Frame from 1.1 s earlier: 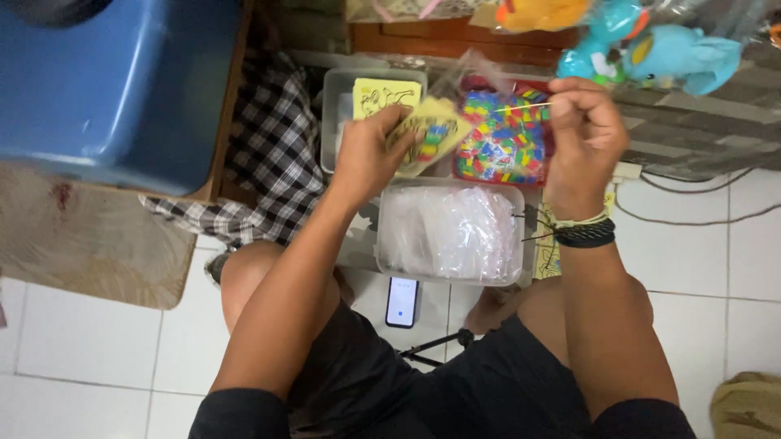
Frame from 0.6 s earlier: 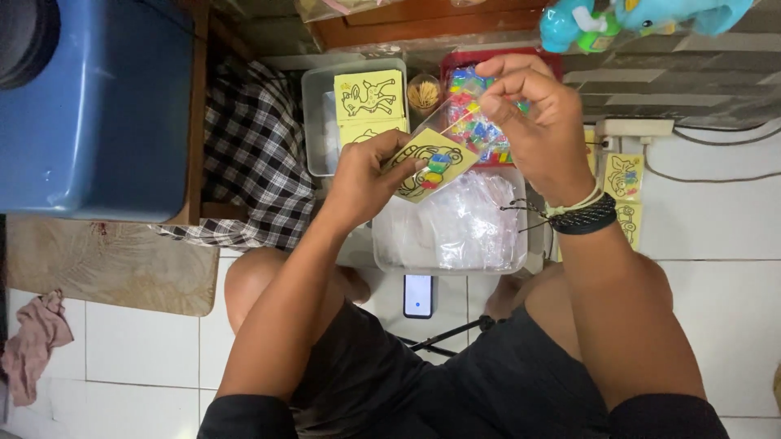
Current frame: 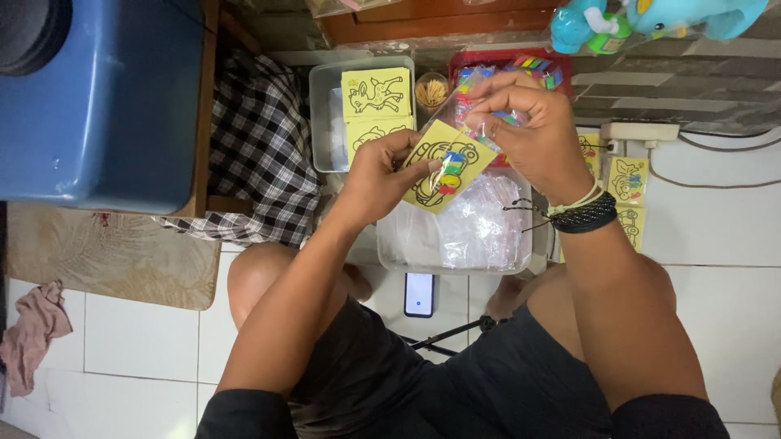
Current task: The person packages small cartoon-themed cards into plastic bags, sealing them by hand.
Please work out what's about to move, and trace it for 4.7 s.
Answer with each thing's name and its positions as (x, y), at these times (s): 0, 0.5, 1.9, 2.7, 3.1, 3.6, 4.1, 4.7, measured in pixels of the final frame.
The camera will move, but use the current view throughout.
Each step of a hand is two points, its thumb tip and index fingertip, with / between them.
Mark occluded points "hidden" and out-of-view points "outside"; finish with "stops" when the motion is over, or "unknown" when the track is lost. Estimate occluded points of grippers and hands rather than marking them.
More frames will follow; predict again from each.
clear plastic bag with yellow car card and colored packets: (447, 163) (442, 157) (437, 150) (431, 148) (429, 144) (438, 144) (419, 144) (420, 147)
left hand: (433, 167)/(433, 155) (432, 157)/(430, 148) (442, 150)/(440, 130) (420, 124)/(429, 115) (400, 112)/(413, 139) (430, 134)/(433, 100) (408, 125)/(410, 100) (406, 130)/(409, 116)
right hand: (472, 126)/(473, 118) (494, 98)/(470, 104) (456, 139)/(455, 140) (458, 121)/(459, 114) (474, 103)/(461, 117) (482, 93)/(469, 112) (465, 111)/(476, 60) (451, 130)/(452, 116)

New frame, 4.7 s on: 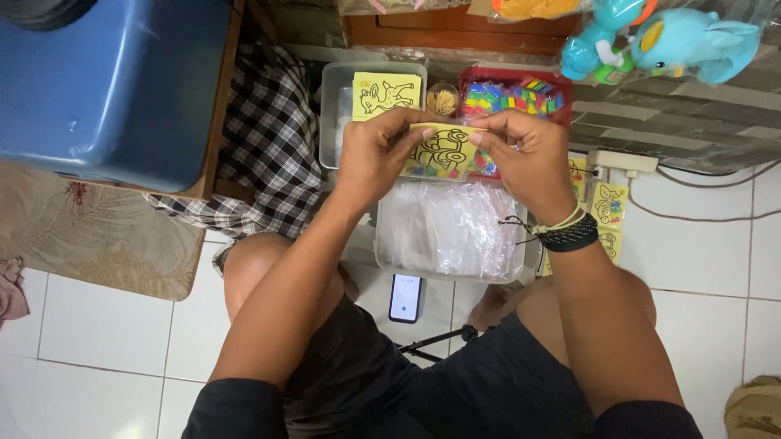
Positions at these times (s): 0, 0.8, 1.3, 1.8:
clear plastic bag with yellow car card and colored packets: (439, 150) (449, 160) (452, 147) (454, 130)
left hand: (427, 132)/(432, 119) (426, 146)/(428, 137) (426, 131)/(420, 132) (431, 138)/(421, 133)
right hand: (470, 136)/(472, 123) (484, 126)/(487, 124) (484, 127)/(491, 123) (486, 118)/(494, 116)

